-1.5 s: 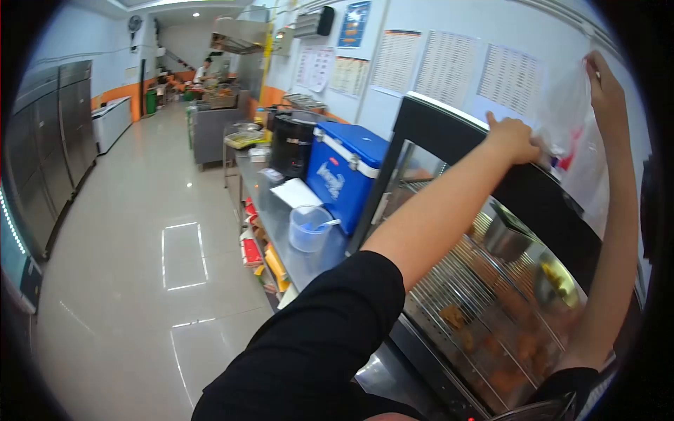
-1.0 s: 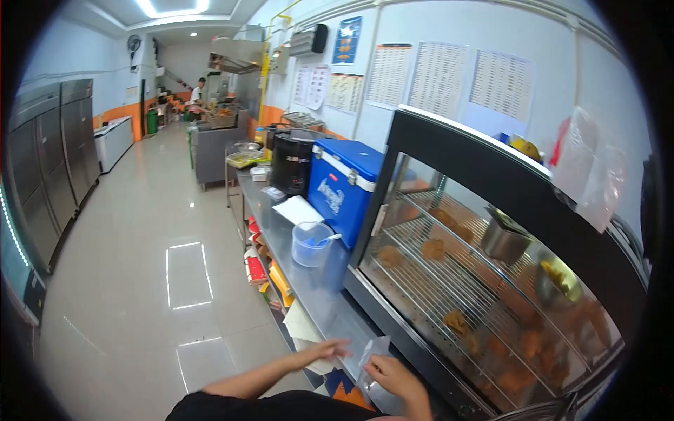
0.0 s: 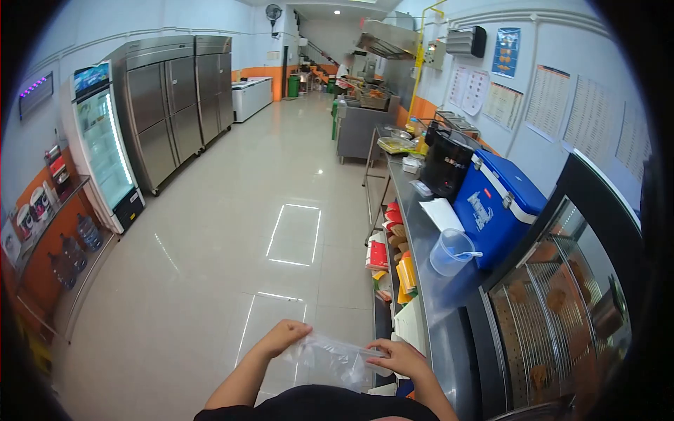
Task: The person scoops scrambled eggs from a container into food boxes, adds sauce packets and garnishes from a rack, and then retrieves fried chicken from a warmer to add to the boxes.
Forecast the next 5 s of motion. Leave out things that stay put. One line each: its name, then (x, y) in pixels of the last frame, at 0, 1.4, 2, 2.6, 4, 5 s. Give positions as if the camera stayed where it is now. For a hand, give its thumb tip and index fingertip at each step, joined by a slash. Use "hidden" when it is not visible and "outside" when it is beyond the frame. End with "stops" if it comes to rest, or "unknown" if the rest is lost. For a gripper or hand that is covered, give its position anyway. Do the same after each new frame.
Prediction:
clear plastic glove: (335, 360) (361, 379) (359, 373) (364, 389) hidden hidden
left hand: (312, 327)/(314, 335) (338, 367)/(341, 357) (353, 372)/(359, 354) (358, 386)/(362, 371) outside unknown
right hand: (369, 358)/(370, 350) (367, 375)/(372, 371) (369, 372)/(370, 368) (369, 382)/(368, 379) unknown

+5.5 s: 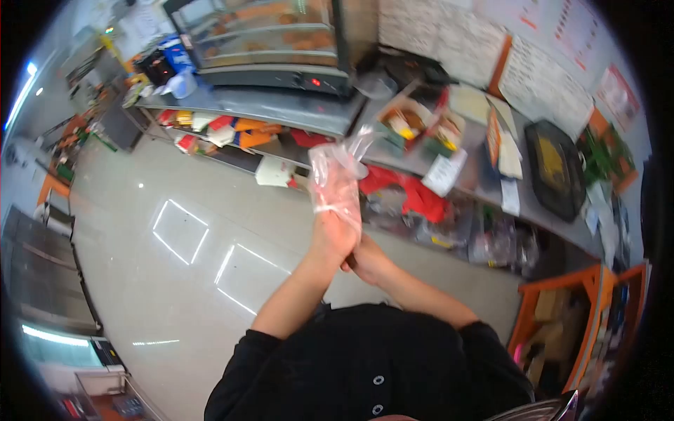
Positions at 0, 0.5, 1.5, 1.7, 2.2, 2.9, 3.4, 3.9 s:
clear plastic glove: (337, 181) (205, 214) (172, 201) (174, 200) (171, 216) (198, 184) (212, 191) (207, 196)
left hand: (314, 184)/(339, 165) (196, 221)/(196, 205) (170, 213)/(164, 195) (186, 204)/(173, 189) (142, 225)/(173, 197) (185, 197)/(194, 181) (184, 185)/(217, 166) (182, 197)/(204, 168)
right hand: (341, 232)/(333, 234) (196, 94)/(196, 64) (197, 203)/(199, 199) (198, 191)/(201, 181) (213, 164)/(213, 161) (204, 220)/(200, 197) (224, 239)/(213, 237) (223, 239)/(214, 237)

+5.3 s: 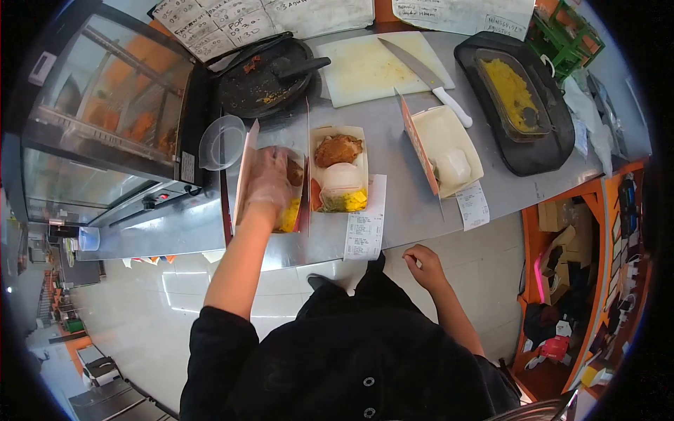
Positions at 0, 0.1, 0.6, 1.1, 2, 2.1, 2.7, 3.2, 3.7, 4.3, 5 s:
clear plastic glove: (270, 181) (272, 184) (272, 170) (220, 193) (143, 366) (141, 363) (76, 284) (56, 205) (56, 210) (73, 268) (115, 303)
dark fried chicken piece: (294, 172) (294, 171) (292, 167) (245, 172) (137, 352) (135, 350) (74, 272) (56, 200) (53, 208) (49, 217) hidden
small round fried chicken piece: hidden hidden hidden hidden (67, 190) (67, 190) (67, 190) (67, 190) (62, 193) (74, 254) (125, 296)
sliding glass warmer door: (77, 204) (77, 204) (77, 204) (77, 204) (77, 204) (77, 204) (69, 190) (78, 173) (81, 170) (80, 188) (80, 188)
left hand: (292, 186)/(282, 151) (293, 188)/(282, 152) (284, 169)/(287, 151) (255, 194)/(243, 159) (135, 353)/(134, 343) (133, 351)/(133, 342) (73, 272)/(75, 263) (59, 203)/(57, 194) (60, 204)/(54, 194) (65, 254)/(68, 247) (109, 292)/(127, 296)
right hand: (407, 258)/(408, 257) (401, 256)/(402, 254) (394, 257)/(394, 256) (393, 273)/(393, 271) (88, 278)/(87, 276) (71, 261)/(70, 258) (63, 233)/(58, 233) (69, 225)/(65, 225) (69, 225)/(65, 225) (71, 244)/(67, 247) (214, 346)/(207, 342)

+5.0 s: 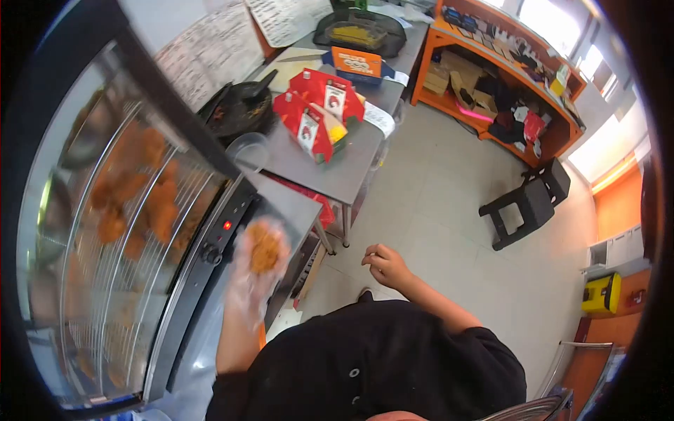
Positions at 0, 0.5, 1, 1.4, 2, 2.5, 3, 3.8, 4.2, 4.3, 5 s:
clear plastic glove: (256, 276) (325, 134) (317, 123) (305, 116) (318, 85) (295, 116) (310, 105) (318, 98) (313, 99) (311, 99) (334, 69)
small round fried chicken piece: (263, 246) (313, 118) (305, 115) (304, 123) stops
large flat fried chicken piece: (322, 100) (322, 100) (322, 100) (322, 100) (325, 98) (302, 126) (314, 111) (323, 104) (319, 105) (318, 105) (323, 73)
red cardboard food box: (307, 131) (307, 131) (313, 120) (309, 126) (320, 124) stops
red cardboard food box: (333, 100) (333, 100) (333, 100) (333, 100) (341, 96) (318, 130) (329, 114) (335, 107) (332, 110) (332, 110) (331, 90)
left hand: (244, 235)/(269, 227) (327, 105)/(310, 110) (322, 113)/(302, 102) (316, 111)/(301, 106) (329, 89)/(326, 85) (308, 117)/(305, 113) (321, 107)/(321, 100) (331, 103)/(331, 96) (318, 101)/(320, 94) (316, 101)/(317, 94) (337, 59)/(326, 64)
right hand: (373, 265)/(366, 264) (461, 218)/(457, 210) (441, 157)/(436, 152) (433, 128)/(428, 126) (438, 136)/(433, 133) (445, 145)/(440, 144) (441, 150)/(436, 149) (435, 147)/(430, 148) (435, 148)/(430, 149) (434, 148)/(429, 149) (419, 164)/(416, 167)

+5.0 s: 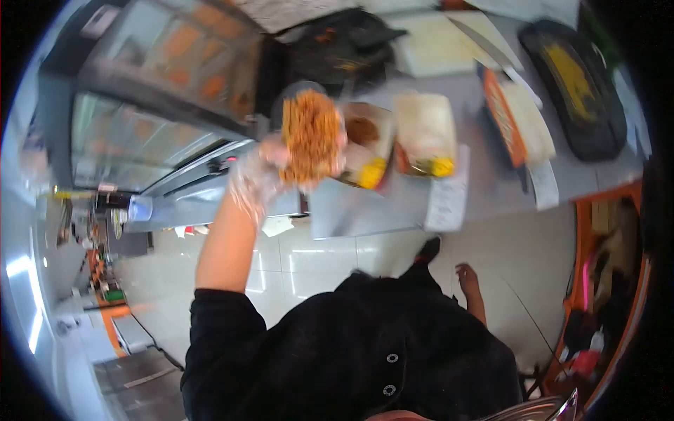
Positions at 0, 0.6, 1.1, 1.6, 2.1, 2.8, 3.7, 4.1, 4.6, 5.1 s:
clear plastic glove: (259, 177) (194, 311) (159, 284) (127, 225) (116, 164) (126, 191) (117, 226) (125, 236) (129, 244) (179, 273)
large flat fried chicken piece: (311, 137) (195, 292) (159, 271) (130, 214) (118, 158) stops
craggy fried chicken piece: hidden (136, 173) (136, 173) (136, 173) (136, 173) (135, 171) (131, 211) (133, 228) (140, 231) (212, 262)
sliding glass warmer door: hidden (137, 148) (137, 148) (137, 140) (133, 137) (130, 138) (119, 155) (121, 163) stops
left hand: (281, 160)/(335, 122) (192, 296)/(195, 287) (155, 272)/(158, 266) (127, 221)/(129, 205) (116, 167)/(117, 157) (128, 182)/(125, 176) (113, 219)/(120, 203) (121, 228)/(125, 218) (127, 235)/(132, 225) (186, 273)/(203, 274)
right hand: (459, 270)/(456, 268) (282, 258)/(282, 257) (122, 212)/(117, 211) (121, 191)/(116, 191) (127, 182)/(123, 184) (124, 182)/(122, 185) (124, 189)/(120, 189) (129, 185)/(120, 181) (124, 209)/(117, 201) (124, 417)/(109, 408)

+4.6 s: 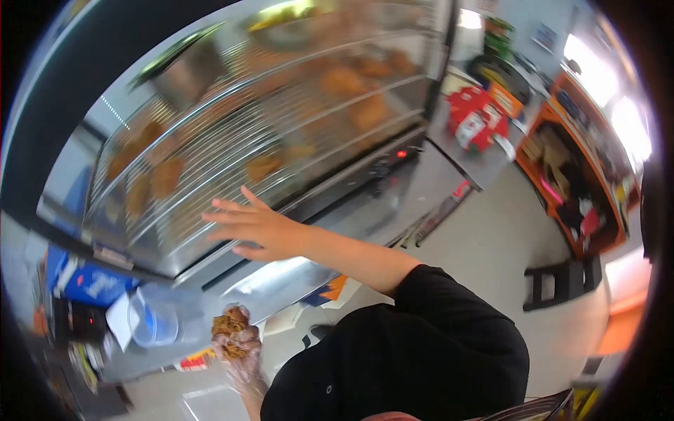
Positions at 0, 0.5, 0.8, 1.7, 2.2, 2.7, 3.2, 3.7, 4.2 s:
clear plastic glove: (241, 358) (487, 227) (528, 173) (495, 77) (529, 145) (538, 199) (478, 219) (388, 183) hidden
craggy fried chicken piece: (231, 332) (475, 217) (520, 171) (471, 115) (471, 115) hidden hidden hidden hidden
left hand: (227, 338)/(230, 310) (499, 207)/(500, 204) (538, 162)/(538, 162) (503, 86)/(495, 81) (513, 135)/(518, 139) (541, 197)/(535, 189) (485, 231)/(472, 230) (418, 204)/(406, 192) (396, 193)/(382, 178)

